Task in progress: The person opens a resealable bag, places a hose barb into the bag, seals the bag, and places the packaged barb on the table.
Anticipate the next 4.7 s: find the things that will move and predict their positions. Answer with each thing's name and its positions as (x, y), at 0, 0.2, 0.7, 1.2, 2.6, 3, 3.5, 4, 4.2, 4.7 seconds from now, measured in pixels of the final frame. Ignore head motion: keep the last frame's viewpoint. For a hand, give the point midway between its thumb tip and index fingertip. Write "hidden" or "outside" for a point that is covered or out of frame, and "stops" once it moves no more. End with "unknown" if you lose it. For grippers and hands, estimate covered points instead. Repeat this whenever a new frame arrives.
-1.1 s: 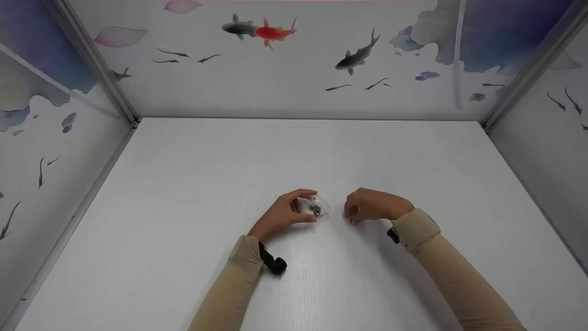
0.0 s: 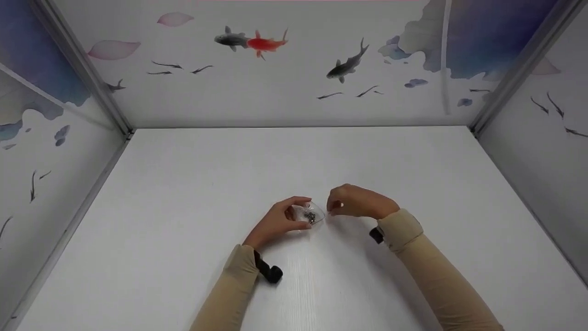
clear resealable bag with metal fittings: (310, 216) (310, 215) (308, 215) (307, 216) (302, 222) (302, 221) (307, 217) (316, 209) stops
left hand: (315, 213) (316, 213) (315, 213) (315, 213) (317, 205) (313, 202) (306, 192) (309, 189) stops
right hand: (334, 215) (332, 212) (325, 212) (322, 212) (318, 234) (320, 229) (336, 206) (344, 192) stops

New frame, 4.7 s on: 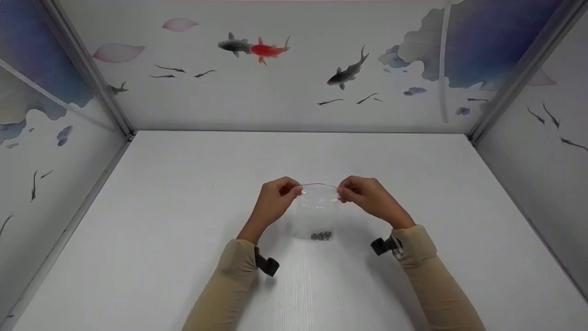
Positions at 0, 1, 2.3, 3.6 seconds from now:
right hand: (341, 195) (335, 195) (326, 195) (329, 195)

